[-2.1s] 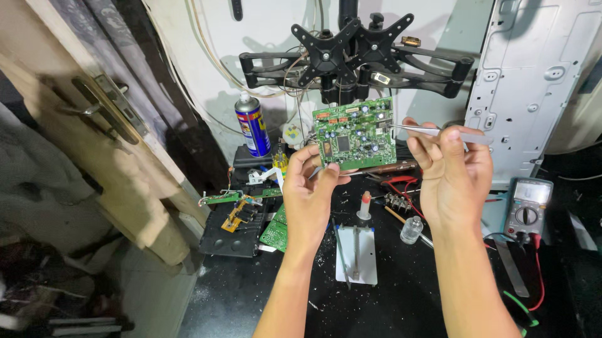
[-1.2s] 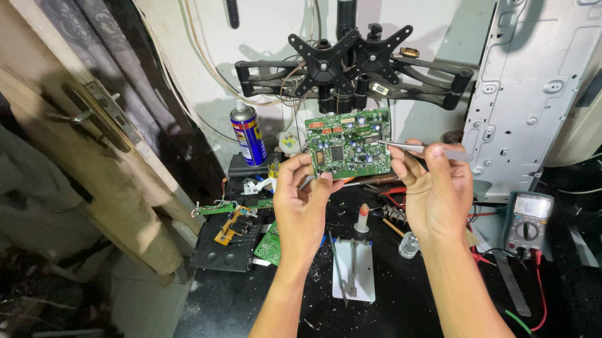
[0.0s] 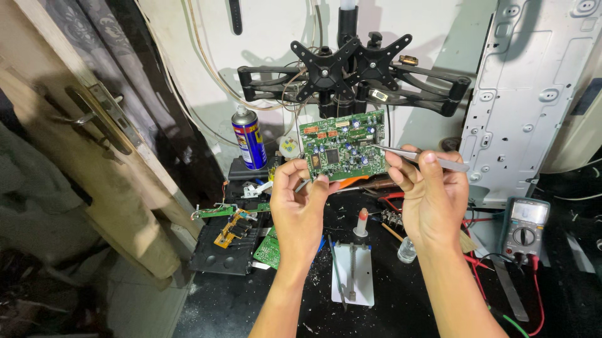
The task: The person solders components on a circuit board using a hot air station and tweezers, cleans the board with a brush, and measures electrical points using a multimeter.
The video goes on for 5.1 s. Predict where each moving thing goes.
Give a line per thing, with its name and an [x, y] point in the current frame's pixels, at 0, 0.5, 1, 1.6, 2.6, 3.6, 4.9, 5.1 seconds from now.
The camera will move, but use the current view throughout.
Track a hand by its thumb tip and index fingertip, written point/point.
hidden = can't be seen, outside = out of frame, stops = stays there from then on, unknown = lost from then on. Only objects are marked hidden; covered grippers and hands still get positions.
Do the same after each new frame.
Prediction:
green circuit board with capacitors: [343, 147] [343, 146] [346, 146] [348, 147] [351, 152] [355, 155] stops
metal tweezers: [422, 158] [420, 155] [427, 154] [424, 149] [430, 152] [440, 147] [454, 144] [459, 143]
small black chip: hidden hidden [372, 135] [375, 132] [372, 145] [377, 133] [398, 130] [409, 128]
left hand: [324, 176]/[313, 162] [324, 174]/[315, 161] [325, 171]/[319, 159] [326, 172]/[321, 158] [324, 174]/[321, 159] [325, 174]/[325, 159] stops
right hand: [430, 155]/[431, 155] [430, 152]/[426, 154] [436, 149]/[433, 154] [436, 149]/[430, 150] [430, 153]/[444, 148] [439, 151]/[456, 147] [463, 146]/[476, 142] [471, 142]/[480, 142]

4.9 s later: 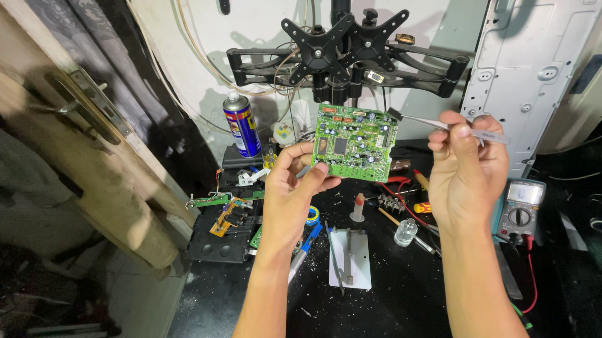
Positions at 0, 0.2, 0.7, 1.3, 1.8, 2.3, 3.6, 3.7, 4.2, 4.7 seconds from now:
green circuit board with capacitors: [354, 143] [354, 143] [354, 143] [353, 145] [352, 147] [349, 143] [325, 207] stops
metal tweezers: [453, 128] [459, 126] [459, 128] [457, 126] [454, 135] [452, 138] [393, 234] [391, 237] [381, 241] [376, 243]
small black chip: [395, 114] [407, 111] [409, 113] [403, 114] [386, 127] [391, 136] [357, 255] [360, 261] [355, 267] [355, 269]
right hand: [463, 129]/[477, 124] [472, 125]/[481, 125] [474, 124]/[481, 127] [471, 128]/[480, 125] [455, 136]/[469, 132] [465, 127]/[469, 128] [388, 225]/[401, 222] [387, 229]/[404, 222] [374, 238]/[396, 216] [377, 254]/[382, 243]

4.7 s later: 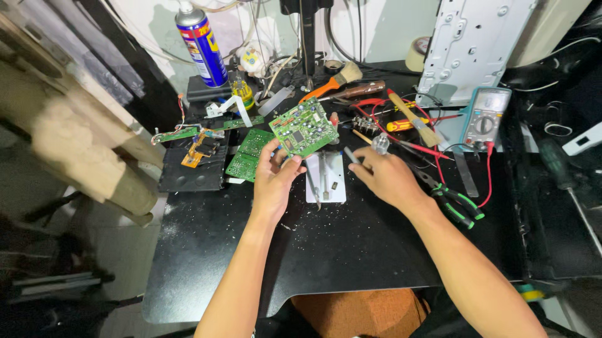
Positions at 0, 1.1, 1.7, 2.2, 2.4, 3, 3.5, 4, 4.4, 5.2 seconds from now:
green circuit board with capacitors: [304, 129] [330, 148] [323, 154] [328, 151] [329, 152] [306, 141] [311, 145] [308, 140] [312, 141] [298, 135]
metal tweezers: [352, 157] [363, 190] stops
wooden brush with red tip: [413, 118] [409, 110] [411, 129] [406, 151] [409, 150] [370, 171] [375, 164] [410, 164] [402, 161] [366, 177]
left hand: [297, 159]/[286, 138] [308, 165]/[311, 149] [301, 164]/[308, 150] [305, 162]/[311, 148] [305, 162]/[311, 147] [284, 156]/[287, 140] [288, 158]/[292, 142] [283, 154]/[286, 139] [285, 156]/[289, 139] [280, 158]/[280, 142]
right hand: [353, 169]/[358, 158] [416, 132]/[423, 118] [375, 140]/[387, 124] [368, 154]/[384, 141] [370, 151]/[388, 139] [352, 165]/[357, 155] [358, 158]/[366, 146] [389, 153]/[390, 151] [382, 153]/[386, 147] [356, 176]/[363, 163]

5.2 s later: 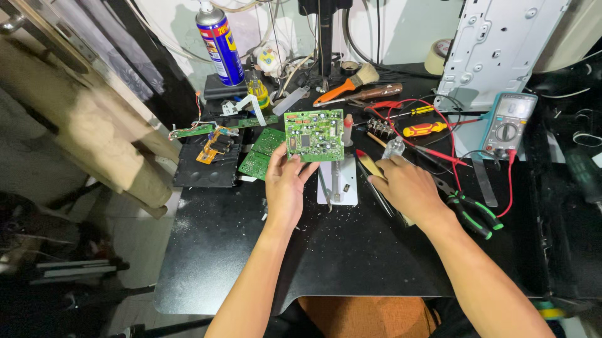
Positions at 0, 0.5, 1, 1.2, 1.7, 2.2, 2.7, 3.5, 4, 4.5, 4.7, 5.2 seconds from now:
green circuit board with capacitors: [314, 135] [328, 138] [341, 147] [341, 146] [341, 147] [342, 148] [344, 150] [343, 149] [344, 150] [350, 147] [349, 143] [328, 133]
wooden brush with red tip: [381, 180] [382, 192] [388, 195] stops
red and black multimeter probes: [439, 156] [439, 156] [439, 156] [439, 156] [439, 156] [439, 156] [438, 147] [453, 131] [453, 128] [461, 136] [449, 141] [408, 110]
left hand: [296, 157]/[296, 141] [308, 159]/[306, 143] [323, 169]/[325, 149] [322, 167]/[323, 150] [322, 169]/[322, 149] [322, 168]/[322, 150] [324, 169]/[325, 150] [323, 169]/[325, 150] [323, 168]/[324, 149] [329, 169]/[331, 152] [338, 169]/[345, 157] [317, 158]/[324, 145]
right hand: [371, 179]/[379, 166] [368, 181]/[377, 177] [492, 117]/[501, 110] [507, 128]/[517, 121] [480, 130]/[520, 120] [494, 125]/[522, 116] [434, 155]/[437, 142] [433, 136]/[445, 128] [428, 142]/[440, 139] [440, 140]/[450, 130] [435, 143]/[443, 135] [405, 110]/[407, 106]

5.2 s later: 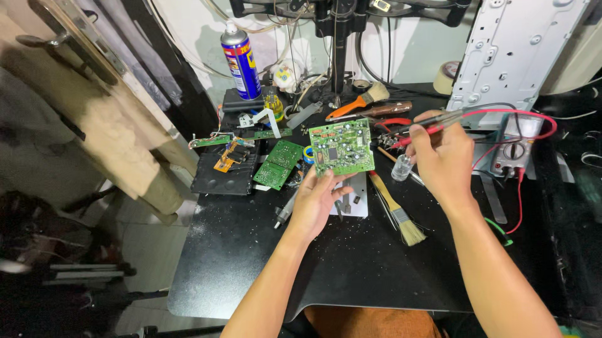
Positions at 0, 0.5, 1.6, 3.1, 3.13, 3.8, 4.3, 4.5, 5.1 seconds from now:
green circuit board with capacitors: [341, 147] [347, 151] [341, 149] [337, 150] [339, 151] [350, 158] stops
red and black multimeter probes: [420, 129] [406, 146] [385, 163] [419, 152] [420, 151] [404, 163] stops
right hand: [416, 129]/[418, 125] [384, 153]/[380, 150] [377, 163]/[372, 154] [416, 147]/[408, 140] [417, 148]/[409, 139] [397, 159]/[392, 147] stops

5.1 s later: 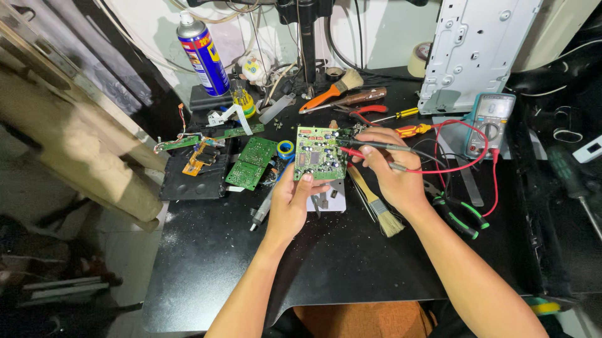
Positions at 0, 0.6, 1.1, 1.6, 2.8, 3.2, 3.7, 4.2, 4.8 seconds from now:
left hand: [308, 171]/[316, 158] [306, 172]/[316, 163] [306, 172]/[314, 161] [306, 173]/[314, 159] [307, 173]/[317, 161] [299, 168]/[306, 155] [307, 170]/[314, 158] [320, 178]/[313, 156] [322, 181]/[310, 151]
right hand: [365, 149]/[360, 140] [365, 148]/[357, 144] [364, 148]/[356, 155] [365, 149]/[357, 146] [364, 148]/[355, 149] [369, 148]/[362, 138] [365, 152]/[364, 140] [361, 156]/[359, 146] [358, 159]/[354, 149]

